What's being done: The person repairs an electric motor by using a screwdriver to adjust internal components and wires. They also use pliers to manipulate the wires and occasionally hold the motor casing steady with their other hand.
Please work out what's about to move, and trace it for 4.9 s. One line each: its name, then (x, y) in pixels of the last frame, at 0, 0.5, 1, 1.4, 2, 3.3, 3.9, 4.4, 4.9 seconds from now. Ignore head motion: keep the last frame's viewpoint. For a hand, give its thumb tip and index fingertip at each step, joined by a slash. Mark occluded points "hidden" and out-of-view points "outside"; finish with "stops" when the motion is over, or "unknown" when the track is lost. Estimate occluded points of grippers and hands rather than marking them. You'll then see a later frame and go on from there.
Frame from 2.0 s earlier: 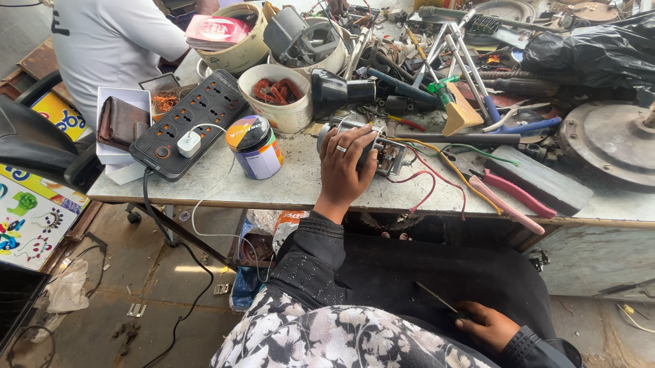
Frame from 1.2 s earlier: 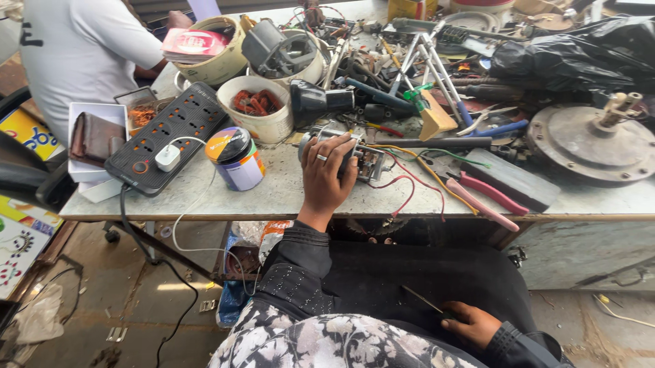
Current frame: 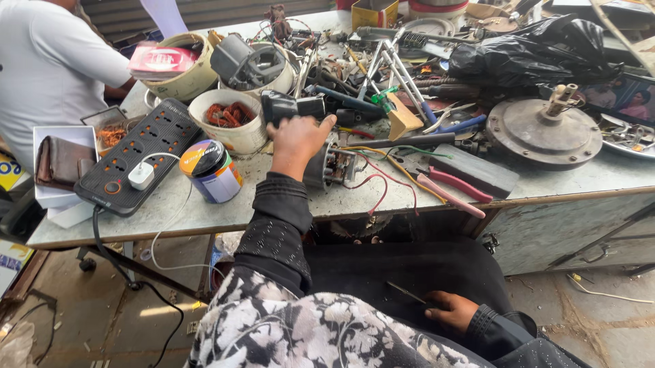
green-handled screwdriver: (423, 302) (425, 297) (424, 299) (422, 294) (422, 297) (415, 299) (402, 293) (416, 228) (351, 213)
left hand: (336, 116)/(318, 118) (333, 123)/(316, 136) (326, 138)/(315, 143) (316, 152)/(310, 139) (321, 128)/(306, 113) (337, 128)/(316, 138) (341, 126)/(320, 136) (340, 131)/(320, 120) (333, 131)/(315, 138)
right hand: (428, 313)/(426, 297) (430, 308)/(429, 292) (427, 309)/(426, 292) (426, 306)/(425, 289) (425, 308)/(424, 291) (419, 312)/(419, 294) (405, 305)/(403, 286) (404, 248)/(408, 211) (356, 244)/(351, 220)

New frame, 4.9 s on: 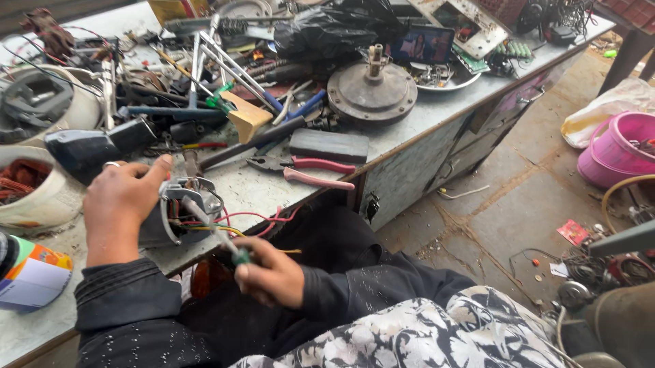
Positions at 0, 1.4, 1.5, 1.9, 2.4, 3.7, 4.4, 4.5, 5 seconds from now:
silver electric motor with coloured wires: (168, 210) (178, 201) (177, 201) (176, 202) (176, 202) (178, 203) (175, 206) stops
green-handled screwdriver: (227, 243) (233, 272) (232, 273) (232, 273) (233, 273) (234, 271) (240, 257) stops
right hand: (243, 275)/(231, 249) (243, 281)/(225, 274) (243, 282)/(225, 275) (244, 285)/(225, 276) (245, 287)/(225, 275) (245, 278)/(224, 277) (254, 248)/(227, 252) (252, 252)/(225, 254) (268, 263)/(241, 239)

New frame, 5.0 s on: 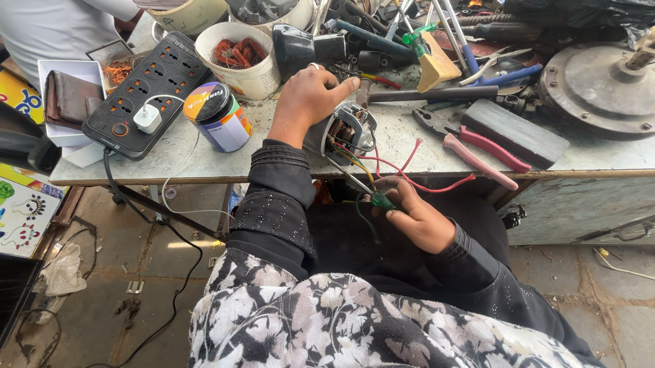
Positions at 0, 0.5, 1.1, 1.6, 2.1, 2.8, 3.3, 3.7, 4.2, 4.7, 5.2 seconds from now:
green-handled screwdriver: (368, 191) (373, 188) (372, 194) (369, 193) (367, 193) (371, 191) (372, 200) (379, 189) (375, 186) (379, 184) (376, 188)
right hand: (389, 214)/(376, 180) (390, 210)/(391, 185) (390, 204)/(376, 188) (379, 215)/(375, 190) (375, 214)/(368, 188) (388, 210)/(373, 182) (377, 221)/(372, 183) (409, 181)/(388, 187) (405, 193)/(385, 173) (419, 172)/(386, 172) (427, 170)/(386, 177)

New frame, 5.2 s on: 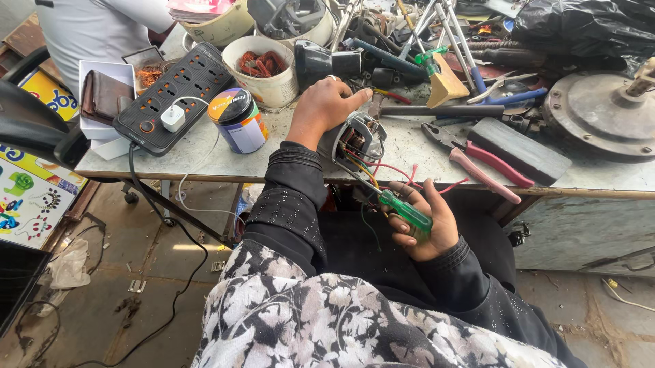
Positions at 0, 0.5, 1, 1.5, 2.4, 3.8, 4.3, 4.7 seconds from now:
right hand: (431, 179)/(392, 184) (384, 223)/(375, 192) (385, 219)/(387, 188) (386, 213)/(384, 194) (393, 209)/(378, 196) (378, 225)/(376, 197) (377, 225)/(376, 196) (386, 220)/(384, 189)

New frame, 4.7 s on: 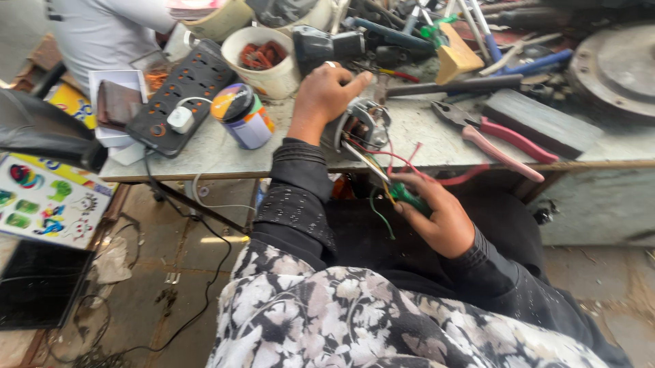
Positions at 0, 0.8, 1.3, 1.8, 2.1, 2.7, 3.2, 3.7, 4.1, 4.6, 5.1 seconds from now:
green-handled screwdriver: (389, 182) (398, 165) (402, 159) (421, 156) (413, 159) (405, 151) (402, 146) (410, 130) (396, 128) (410, 134) (393, 135)
left hand: (370, 76)/(353, 86) (353, 71)/(341, 80) (349, 71)/(337, 83) (344, 63)/(333, 67) (352, 74)/(328, 68) (361, 68)/(344, 79) (362, 66)/(345, 80) (364, 69)/(347, 82) (364, 73)/(342, 83) (364, 74)/(343, 86) (362, 64)/(344, 77)
right hand: (397, 209)/(392, 176) (407, 197)/(407, 159) (410, 192)/(420, 147) (426, 186)/(435, 142) (422, 188)/(422, 153) (414, 175)/(408, 147) (413, 167)/(405, 141) (429, 143)/(410, 124) (422, 153)/(394, 123) (415, 149)/(400, 124) (410, 169)/(391, 135)

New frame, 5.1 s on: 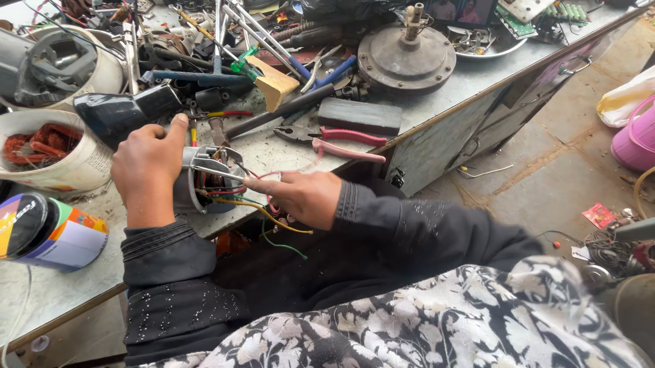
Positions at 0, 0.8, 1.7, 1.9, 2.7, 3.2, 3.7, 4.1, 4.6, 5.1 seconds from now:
green-handled screwdriver: (249, 181) (318, 192) (285, 244) (285, 239) (297, 234) (296, 233) (296, 239) (296, 240) (296, 238) (294, 253)
left hand: (183, 118)/(168, 137) (193, 122)/(193, 118) (209, 239)/(218, 227) (213, 239)/(210, 231) (217, 245)/(210, 241) (196, 246)/(200, 243) (234, 253)/(234, 239) (226, 252)/(227, 243) (211, 257)/(209, 243) (259, 268)/(260, 255)
right hand: (280, 206)/(247, 182) (339, 198)/(318, 200) (309, 254)/(295, 253) (310, 254)/(294, 235) (323, 250)/(306, 219) (323, 249)/(306, 219) (323, 252)/(304, 224) (323, 254)/(304, 225) (327, 253)/(307, 223) (327, 264)/(304, 236)

